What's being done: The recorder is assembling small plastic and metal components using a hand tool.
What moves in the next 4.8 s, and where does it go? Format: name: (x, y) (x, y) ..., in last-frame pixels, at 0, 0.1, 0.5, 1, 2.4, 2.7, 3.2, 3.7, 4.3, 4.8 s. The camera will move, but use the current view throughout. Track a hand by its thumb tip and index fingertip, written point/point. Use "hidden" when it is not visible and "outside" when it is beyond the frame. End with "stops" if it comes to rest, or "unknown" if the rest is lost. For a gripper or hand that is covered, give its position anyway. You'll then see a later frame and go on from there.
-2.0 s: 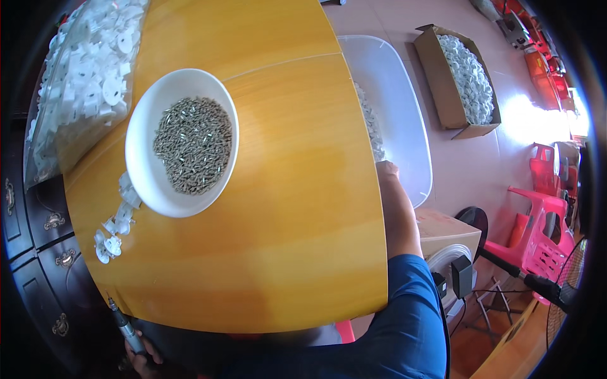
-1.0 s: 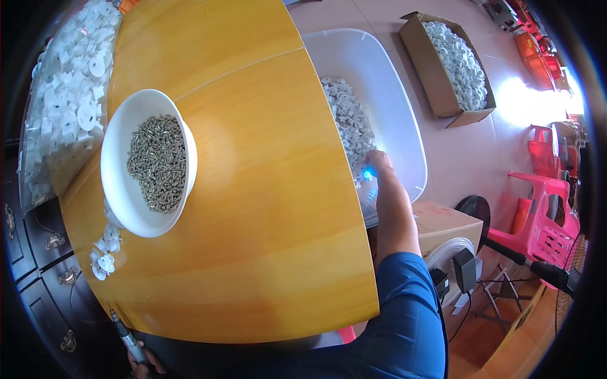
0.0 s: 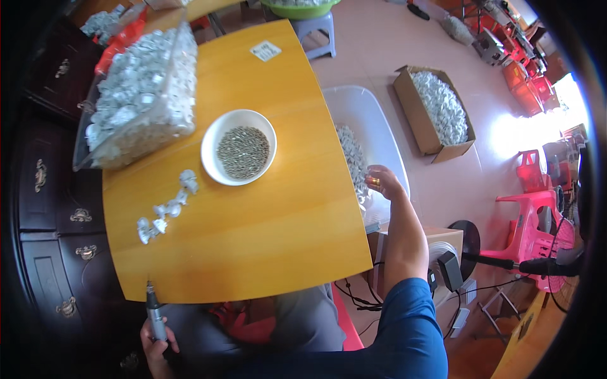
silver and black electric screwdriver: (156, 320) (161, 317) (178, 317) (179, 319) (184, 323) (186, 326) (207, 330) (224, 348) (229, 354) (233, 349)
small round white plastic LED component: (372, 180) (377, 158) (412, 122) (334, 200) (231, 271) (218, 282) hidden hidden hidden hidden
left hand: (162, 344)/(160, 317) (167, 343)/(165, 316) (190, 338)/(183, 320) (193, 336)/(186, 318) (188, 341)/(192, 322) (191, 345)/(194, 323) (221, 352)/(205, 322) (217, 369)/(237, 352) (219, 372)/(238, 344) (227, 374)/(238, 338)
right hand: (370, 171)/(367, 166) (382, 156)/(376, 149) (412, 124)/(413, 107) (326, 212)/(332, 176) (229, 276)/(222, 259) (209, 287)/(207, 273) (206, 315)/(201, 301) (232, 331)/(213, 314) (238, 346)/(213, 320) (231, 332)/(214, 317)

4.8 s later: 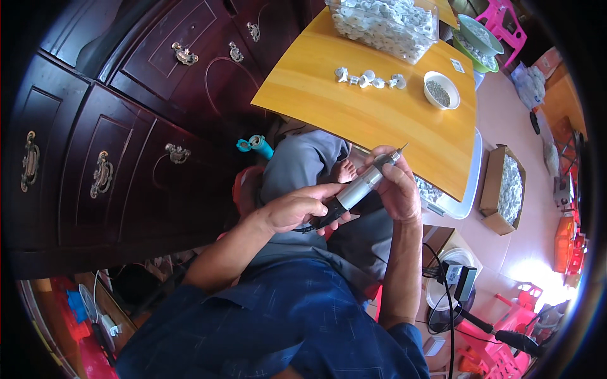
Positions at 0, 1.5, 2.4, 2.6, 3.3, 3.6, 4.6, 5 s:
silver and black electric screwdriver: (358, 189) (344, 193) (344, 190) (340, 191) (336, 191) (336, 191) (364, 109) (371, 106)
left hand: (326, 211)/(352, 192) (339, 218)/(339, 175) (336, 217)/(338, 174) (332, 215)/(336, 176) (333, 213)/(336, 185) (332, 214)/(335, 186) (358, 125)/(359, 101) (360, 123)/(361, 90)
right hand: (388, 165)/(377, 151) (389, 155)/(385, 142) (386, 155)/(386, 143) (380, 157)/(380, 146) (377, 157)/(376, 147) (378, 157)/(376, 147) (408, 153)/(397, 138) (407, 152)/(395, 138)

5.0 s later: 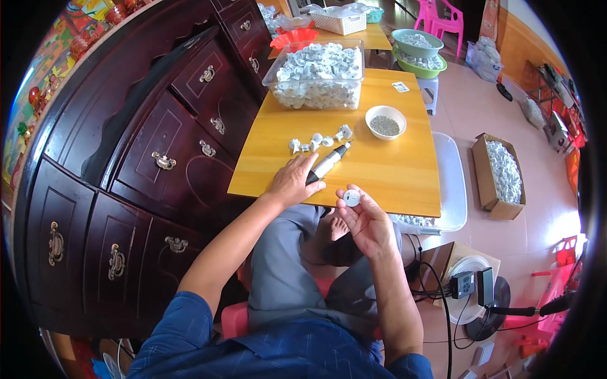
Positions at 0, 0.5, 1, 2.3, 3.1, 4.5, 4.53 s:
small round white plastic LED component: (351, 198) (345, 201) (345, 203) (350, 198) (343, 203) (380, 239) (381, 241)
left hand: (322, 183)/(314, 154) (345, 215)/(347, 192) (347, 212)/(350, 196) (339, 190)/(344, 184) (276, 169)/(279, 165) (275, 268)/(274, 267) (274, 267)/(273, 267)
right hand: (365, 195)/(352, 187) (360, 197)/(345, 188) (360, 198)/(345, 187) (364, 197)/(352, 187) (355, 200)/(343, 191) (380, 240)/(383, 235) (380, 242)/(383, 236)

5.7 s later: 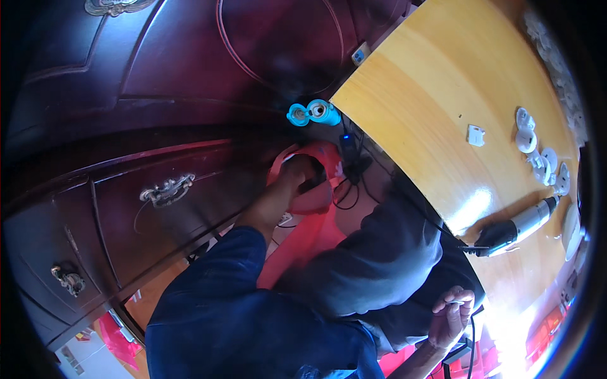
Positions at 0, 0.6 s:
small round white plastic LED component: (457, 302) (432, 305)
dark rectangular block: (313, 174) (304, 200)
left hand: (312, 173)/(312, 160) (300, 214)/(298, 191)
right hand: (455, 303)/(458, 295) (430, 303)/(427, 298)

